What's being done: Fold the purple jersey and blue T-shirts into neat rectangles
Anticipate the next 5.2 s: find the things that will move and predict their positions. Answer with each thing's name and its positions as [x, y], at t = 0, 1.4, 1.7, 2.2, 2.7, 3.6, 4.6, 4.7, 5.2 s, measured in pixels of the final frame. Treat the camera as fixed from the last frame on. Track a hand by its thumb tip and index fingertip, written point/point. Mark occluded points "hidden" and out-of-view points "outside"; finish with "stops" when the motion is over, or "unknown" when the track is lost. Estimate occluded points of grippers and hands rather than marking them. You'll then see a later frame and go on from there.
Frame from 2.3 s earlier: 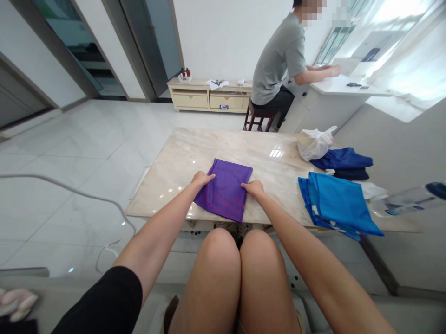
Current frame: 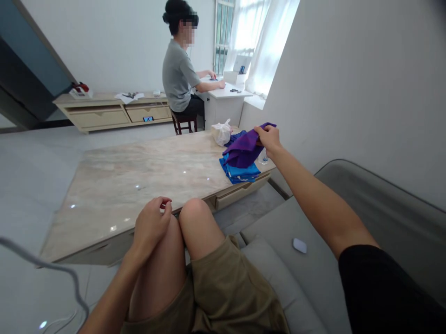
purple jersey: [246, 147] [238, 164] [239, 165] [202, 151] [161, 172] [177, 179] [179, 181] [178, 183] [176, 178]
left hand: [170, 203]/[171, 203] [183, 200]/[182, 202] [178, 202]/[181, 206] [166, 205]/[168, 202] [150, 159]/[150, 157] [165, 166]/[169, 169] [179, 167]/[178, 173] [179, 168]/[178, 174] [166, 163]/[168, 170]
right hand: [253, 127]/[257, 131] [242, 161]/[244, 157] [241, 170]/[242, 171] [209, 129]/[210, 129] [161, 135]/[165, 138] [181, 164]/[181, 164] [173, 161]/[175, 162] [175, 160]/[177, 162] [181, 155]/[184, 156]

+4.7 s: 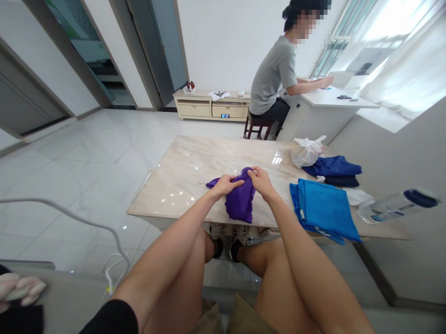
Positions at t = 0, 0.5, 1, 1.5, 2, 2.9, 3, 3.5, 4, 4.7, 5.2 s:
purple jersey: [239, 197] [239, 189] [236, 193] [239, 186] [239, 185] [227, 212] [219, 206] [223, 203] [220, 268] [229, 216] [227, 209]
left hand: [247, 182]/[242, 186] [235, 170]/[234, 177] [242, 185]/[235, 173] [230, 175]/[230, 172] [212, 168]/[214, 171] [188, 167]/[187, 180] [177, 159]/[176, 172] [171, 178]/[173, 182] [189, 300]/[190, 256] [184, 193]/[183, 189] [188, 184]/[185, 186]
right hand: [245, 170]/[246, 172] [253, 166]/[255, 167] [247, 173]/[253, 167] [263, 163]/[264, 160] [283, 160]/[282, 145] [263, 209]/[266, 206] [269, 202]/[269, 202] [275, 174]/[274, 177] [301, 277]/[278, 266] [288, 187]/[288, 189] [282, 182]/[283, 184]

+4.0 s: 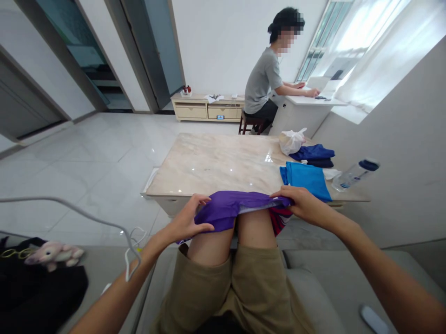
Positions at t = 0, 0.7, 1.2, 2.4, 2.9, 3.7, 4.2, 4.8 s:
purple jersey: [231, 206] [236, 174] [232, 176] [229, 185] [228, 181] [229, 172] [225, 172] [226, 161]
left hand: [213, 225]/[210, 203] [205, 157]/[202, 159] [203, 158]/[199, 162] [212, 181]/[209, 174] [214, 160]/[211, 155] [201, 180]/[199, 181] [208, 161]/[206, 155] [202, 180]/[202, 176]
right hand: [284, 204]/[269, 201] [274, 151]/[274, 155] [271, 154]/[272, 157] [246, 182]/[250, 176] [242, 160]/[246, 156] [255, 184]/[256, 183] [240, 162]/[245, 158] [250, 184]/[253, 178]

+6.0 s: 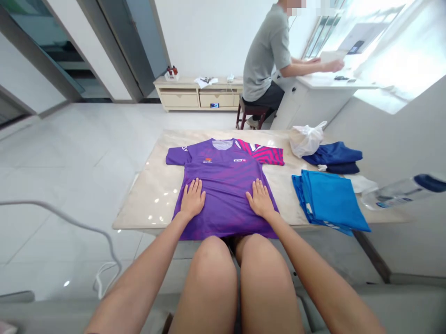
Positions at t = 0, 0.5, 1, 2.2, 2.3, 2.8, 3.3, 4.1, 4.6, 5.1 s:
left hand: [204, 192]/[201, 181] [196, 205]/[198, 194] [195, 195]/[197, 185] [195, 194]/[197, 184] [195, 194]/[197, 184] [195, 194]/[196, 184] [185, 195]/[186, 189] [174, 194]/[175, 184] stops
right hand: [247, 192]/[253, 182] [252, 200]/[255, 189] [247, 192]/[249, 182] [247, 192]/[250, 181] [247, 192]/[250, 181] [247, 192]/[250, 181] [266, 187]/[265, 185] [279, 170]/[281, 171] unknown

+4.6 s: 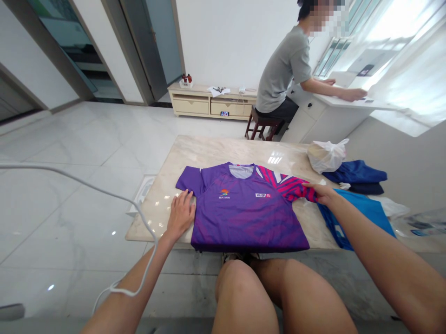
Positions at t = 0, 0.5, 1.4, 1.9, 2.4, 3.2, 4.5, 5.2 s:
purple jersey: [244, 208] [244, 208] [241, 209] [239, 209] [237, 208] [246, 208] hidden [251, 203]
left hand: [193, 204]/[193, 193] [193, 204]/[193, 193] [192, 204]/[192, 193] [186, 183]/[182, 180] [192, 177]/[188, 176] [234, 196]/[233, 185] unknown

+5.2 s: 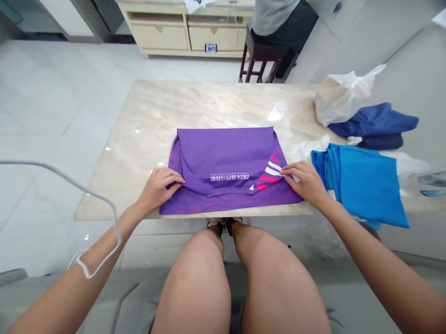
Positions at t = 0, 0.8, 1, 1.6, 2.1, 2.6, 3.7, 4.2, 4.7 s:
purple jersey: [227, 170] [230, 203] [230, 203] [230, 203] [230, 203] [231, 179] [220, 174] [222, 180] [210, 184]
left hand: [181, 182]/[184, 185] [224, 301]/[229, 283] [219, 302]/[223, 285] [211, 305]/[216, 289] [209, 312]/[218, 290] [240, 209]/[234, 199] [278, 183]/[266, 176] [282, 194]/[278, 197] [229, 184]/[225, 188]
right hand: [284, 175]/[280, 176] [271, 279]/[253, 269] [272, 275]/[255, 260] [273, 276]/[255, 257] [276, 279]/[257, 256] [279, 172]/[277, 175] [261, 171]/[259, 176] [269, 158]/[272, 165] unknown

